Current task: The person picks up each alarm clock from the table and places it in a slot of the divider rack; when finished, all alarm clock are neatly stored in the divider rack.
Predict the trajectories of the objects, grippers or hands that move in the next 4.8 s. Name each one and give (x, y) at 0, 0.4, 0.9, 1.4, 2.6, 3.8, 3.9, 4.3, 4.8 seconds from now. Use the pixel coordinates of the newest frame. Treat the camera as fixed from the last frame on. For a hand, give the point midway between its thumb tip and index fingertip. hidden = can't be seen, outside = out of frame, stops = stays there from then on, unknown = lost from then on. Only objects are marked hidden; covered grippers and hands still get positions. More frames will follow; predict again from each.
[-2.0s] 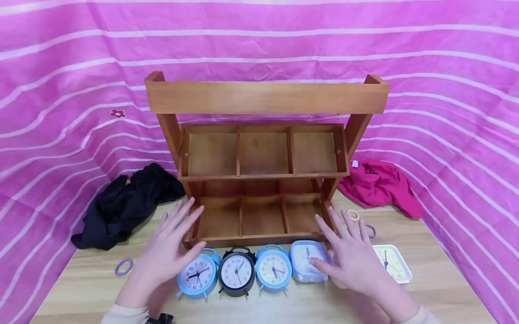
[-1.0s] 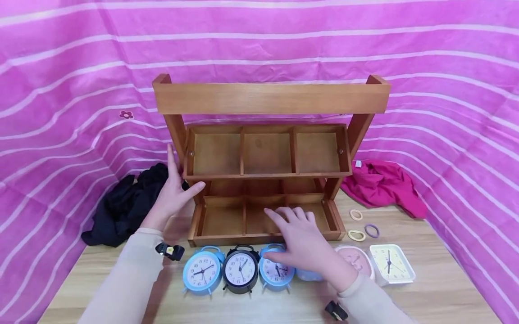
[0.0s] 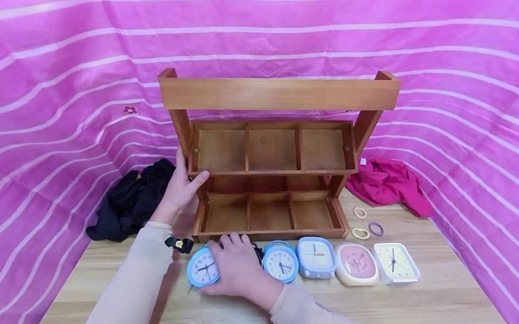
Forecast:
round light blue alarm clock: (205, 267) (205, 267) (202, 260) (219, 215) (226, 218) stops
round black alarm clock: (244, 267) (244, 267) (244, 267) (244, 267) (244, 267) (243, 267) (243, 267) (243, 265) (245, 252)
right hand: (199, 269) (199, 271) (197, 263) (213, 217) (219, 217) (236, 271) (236, 271) (236, 270) (238, 255)

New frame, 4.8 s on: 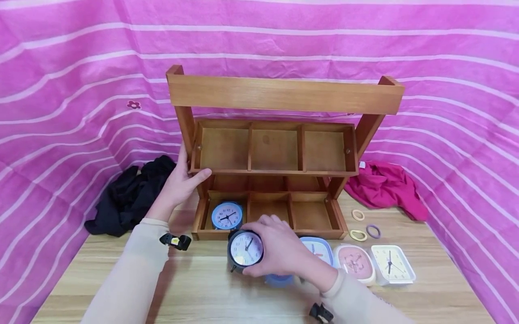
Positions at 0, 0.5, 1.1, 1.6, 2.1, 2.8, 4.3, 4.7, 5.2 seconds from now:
round black alarm clock: (246, 249) (266, 208) (269, 212) (271, 215) stops
round light blue alarm clock: (279, 265) (279, 265) (279, 265) (279, 265) (279, 265) (279, 265) (279, 263) (282, 258) (299, 231)
right hand: (239, 252) (259, 210) (264, 214) (265, 216) (266, 210) (272, 249) (273, 266) (275, 262) (294, 232)

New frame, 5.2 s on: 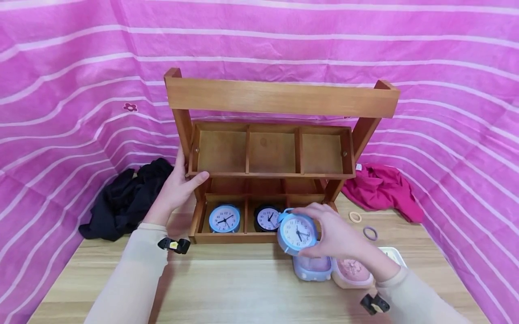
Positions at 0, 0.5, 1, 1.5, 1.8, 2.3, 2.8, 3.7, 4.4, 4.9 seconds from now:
round light blue alarm clock: (298, 233) (315, 213) (312, 214) (312, 217) stops
square pale blue alarm clock: (312, 261) (312, 261) (312, 261) (312, 261) (312, 261) (312, 261) (312, 261) (307, 266) (262, 175) (221, 147)
right hand: (293, 235) (311, 214) (309, 215) (307, 218) (308, 218) (307, 226) (308, 262) (301, 272) (257, 180) (213, 150)

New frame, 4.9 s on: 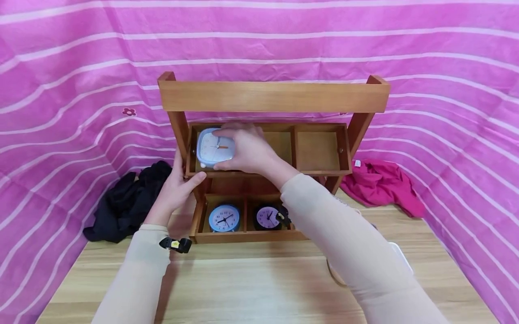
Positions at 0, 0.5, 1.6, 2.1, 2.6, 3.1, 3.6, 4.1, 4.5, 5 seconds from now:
pink and cream alarm clock: (349, 265) (349, 265) (349, 265) (349, 265) (349, 262) (349, 262) (351, 257) (338, 201) (292, 155) (268, 150)
right hand: (209, 150) (207, 160) (269, 178) (325, 217) (341, 265) (343, 267) (346, 262) (334, 208) (288, 158) (261, 150)

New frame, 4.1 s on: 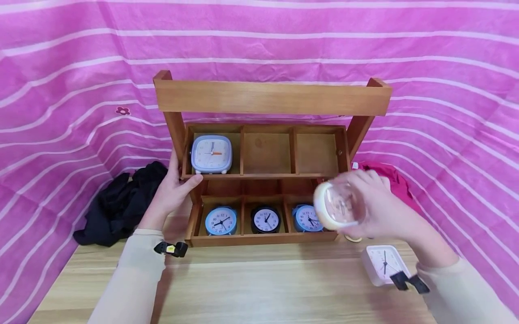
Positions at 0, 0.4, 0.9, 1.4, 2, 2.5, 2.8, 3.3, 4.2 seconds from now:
pink and cream alarm clock: (338, 204) (291, 157) (266, 152) stops
square white alarm clock: (385, 265) (385, 265) (385, 265) (385, 265) (385, 265) (385, 265) (385, 265) (385, 264) (345, 177)
right hand: (333, 211) (287, 161) (259, 152) (260, 154) (292, 169) (359, 225) (373, 260) (374, 266) (335, 178)

